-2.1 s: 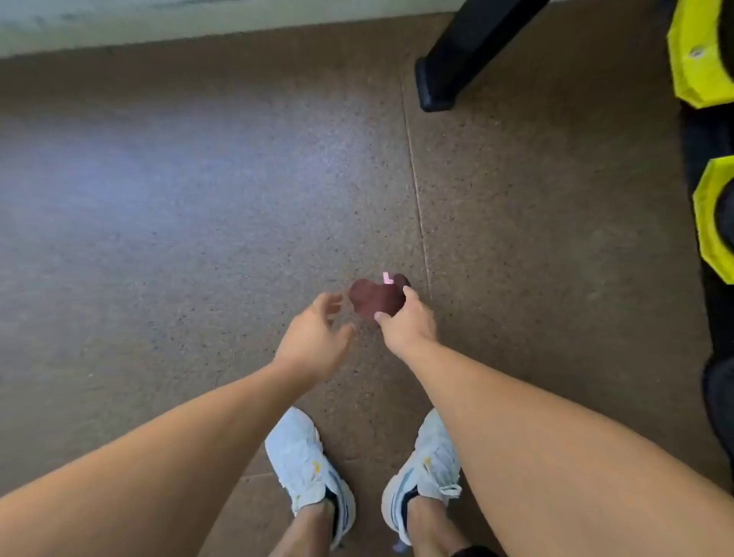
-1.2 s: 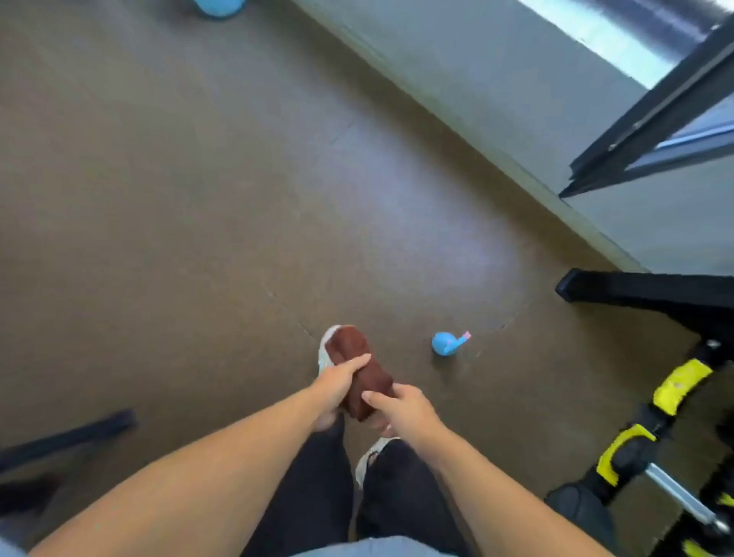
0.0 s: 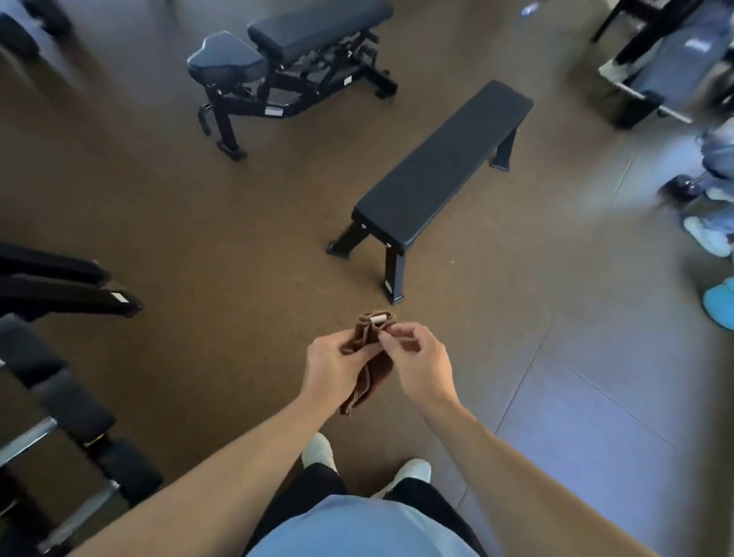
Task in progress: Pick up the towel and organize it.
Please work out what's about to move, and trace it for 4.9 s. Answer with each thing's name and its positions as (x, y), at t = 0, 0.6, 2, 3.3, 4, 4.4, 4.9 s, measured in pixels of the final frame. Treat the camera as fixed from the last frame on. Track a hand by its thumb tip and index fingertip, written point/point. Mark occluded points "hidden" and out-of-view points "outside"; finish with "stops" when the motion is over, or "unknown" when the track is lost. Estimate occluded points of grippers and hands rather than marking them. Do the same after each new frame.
brown towel: (368, 359) (328, 347) (395, 170) (442, 96) (426, 150) (413, 192) (392, 204)
left hand: (380, 345)/(381, 343) (315, 337)/(317, 327) (377, 147)/(381, 152) (426, 99)/(428, 104) (398, 154)/(427, 152) (406, 183)/(409, 194) (389, 206)/(390, 204)
right hand: (381, 333)/(388, 328) (343, 318)/(338, 318) (417, 144)/(413, 136) (453, 98)/(443, 98) (431, 132)/(421, 129) (419, 192)/(414, 186) (395, 206)/(395, 204)

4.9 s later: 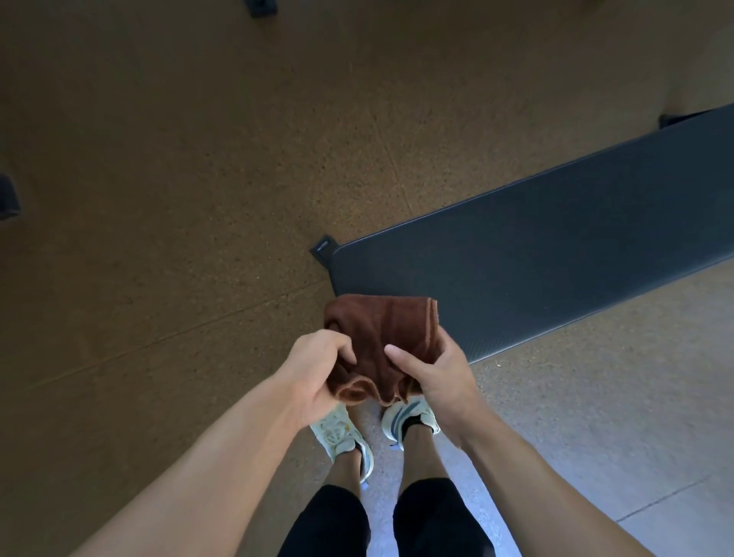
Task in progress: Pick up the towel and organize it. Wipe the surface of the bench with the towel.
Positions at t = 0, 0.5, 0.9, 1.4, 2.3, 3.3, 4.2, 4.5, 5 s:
brown towel: (381, 346) (391, 306) (406, 293) (397, 287) (441, 297) (458, 275) (400, 347) (373, 267) (484, 217)
left hand: (352, 369)/(371, 347) (362, 361)/(351, 288) (341, 319)/(317, 289) (341, 292)/(314, 274) (359, 251)/(327, 251) (382, 268)/(329, 254) (317, 372)/(305, 351) (363, 391)/(342, 355) (452, 336)/(416, 268)
right hand: (385, 353)/(398, 334) (420, 290)/(427, 262) (364, 309)/(393, 267) (372, 322)/(366, 287) (419, 336)/(408, 291) (447, 320)/(431, 281) (392, 389)/(366, 355) (357, 304)/(339, 268) (463, 242)/(453, 202)

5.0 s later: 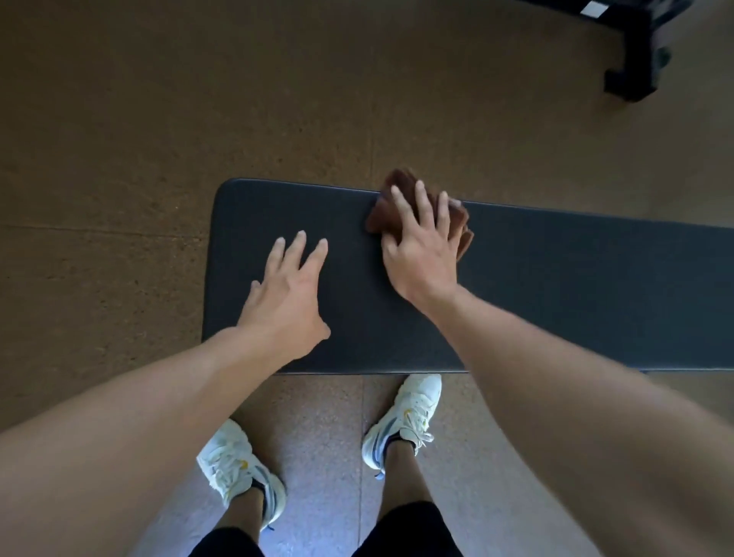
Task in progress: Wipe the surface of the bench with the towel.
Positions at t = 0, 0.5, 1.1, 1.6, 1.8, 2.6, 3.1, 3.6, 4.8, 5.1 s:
brown towel: (420, 218) (450, 318) (489, 321) (453, 318) (422, 219) (350, 227) (522, 295) (547, 362) (573, 349) (538, 241)
left hand: (325, 331)/(318, 236) (390, 337)/(358, 226) (397, 334)/(362, 222) (396, 335)/(356, 234) (358, 372)/(296, 305) (291, 391)/(237, 344) (447, 336)/(425, 276) (508, 364)/(469, 265) (507, 364)/(477, 265) (487, 378)/(450, 311)
right hand: (387, 236)/(394, 190) (421, 349)/(416, 304) (473, 354)/(456, 312) (434, 364)/(423, 320) (394, 245)/(392, 207) (307, 243)/(307, 204) (492, 318)/(486, 283) (534, 404)/(517, 364) (569, 391)/(544, 357) (508, 254)/(502, 219)

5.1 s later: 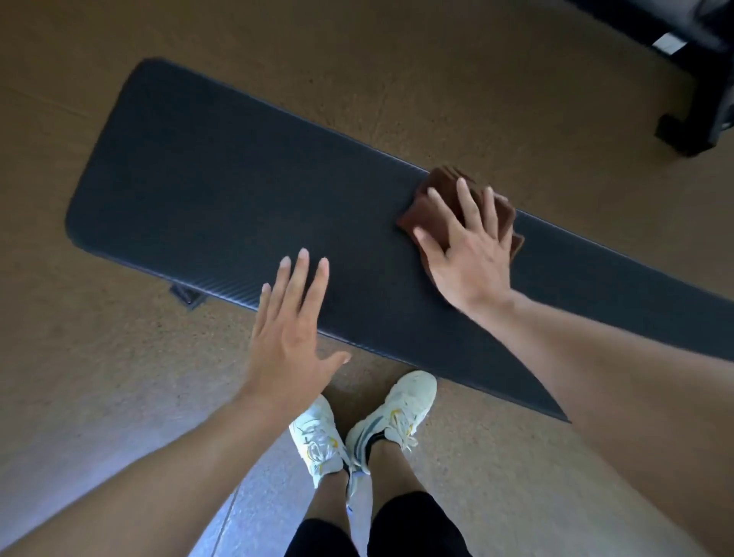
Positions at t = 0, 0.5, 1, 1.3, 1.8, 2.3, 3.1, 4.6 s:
brown towel: (461, 224) (457, 362) (555, 274) (563, 345) (589, 413) (644, 323) (484, 312) (689, 309)
left hand: (349, 350)/(317, 256) (312, 386)/(281, 310) (441, 338)/(450, 280) (496, 345)/(521, 284) (538, 381)/(541, 299) (512, 398)/(505, 315) (468, 400)/(436, 341) (655, 385)/(656, 309)
right hand: (421, 227)/(432, 191) (430, 396)/(433, 351) (510, 283)/(525, 247) (528, 358)/(538, 318) (554, 444)/(565, 393) (610, 349)/(615, 309) (458, 347)/(446, 310) (661, 298)/(670, 262)

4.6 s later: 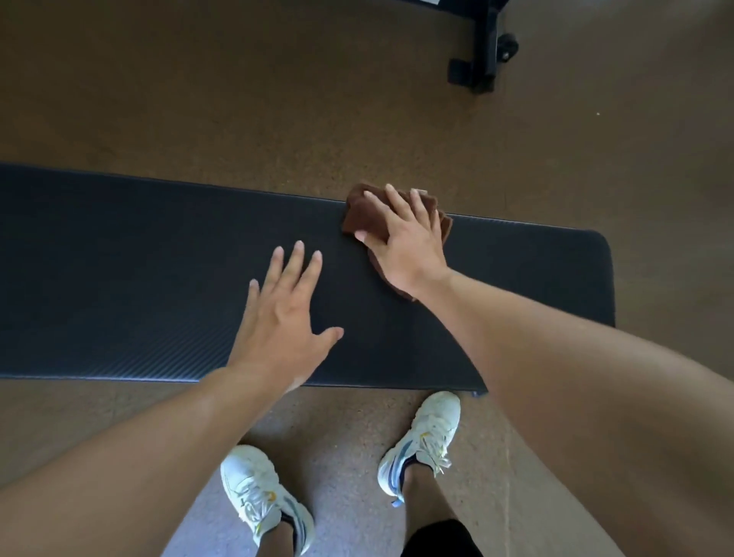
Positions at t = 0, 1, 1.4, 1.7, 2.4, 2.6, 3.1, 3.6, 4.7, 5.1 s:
brown towel: (397, 233) (462, 349) (450, 269) (437, 323) (476, 369) (491, 266) (528, 366) (550, 355) (583, 445) (557, 448)
left hand: (342, 320)/(313, 242) (388, 353)/(345, 250) (385, 355)/(345, 253) (371, 377)/(324, 311) (414, 416)/(375, 346) (455, 381)/(422, 319) (492, 324)/(464, 271) (513, 331)/(454, 283) (578, 396)/(552, 397) (565, 429)/(555, 427)
right hand: (360, 230)/(367, 192) (471, 396)/(439, 352) (427, 304)/(423, 265) (419, 356)/(411, 313) (458, 398)/(456, 356) (466, 263)/(476, 230) (514, 406)/(510, 354) (546, 398)/(540, 341) (617, 430)/(579, 413) (561, 433)/(543, 413)

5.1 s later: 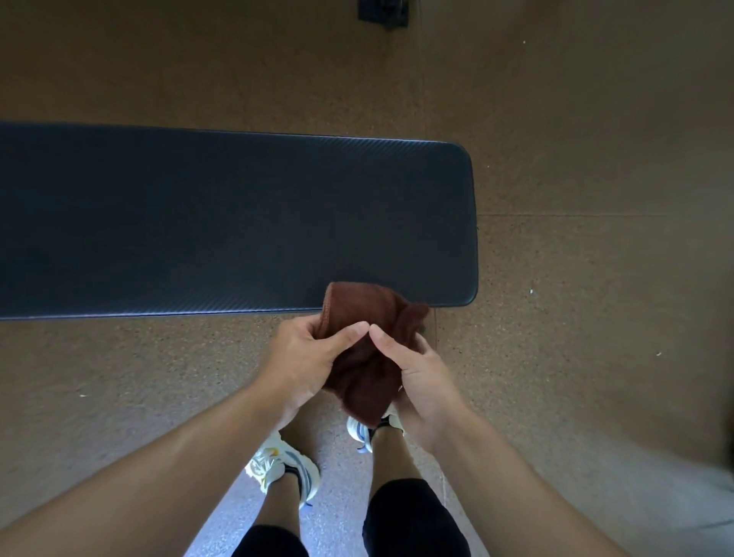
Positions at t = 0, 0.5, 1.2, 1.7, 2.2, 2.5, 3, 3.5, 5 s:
brown towel: (369, 347) (422, 294) (442, 230) (419, 270) (366, 256) (333, 160) (247, 179) (221, 258) (102, 136)
left hand: (368, 324)/(367, 327) (400, 292)/(397, 285) (367, 281)/(348, 185) (364, 275)/(348, 182) (317, 275)/(311, 226) (224, 272)/(202, 208) (167, 292)/(112, 193) (165, 294)/(111, 196) (54, 261)/(9, 144)
right hand: (368, 330)/(374, 320) (444, 268)/(433, 252) (406, 250)/(434, 204) (397, 308)/(383, 268) (339, 280)/(334, 245) (300, 161)/(306, 127) (214, 190)/(222, 153) (192, 277)/(194, 240) (61, 139)/(66, 106)

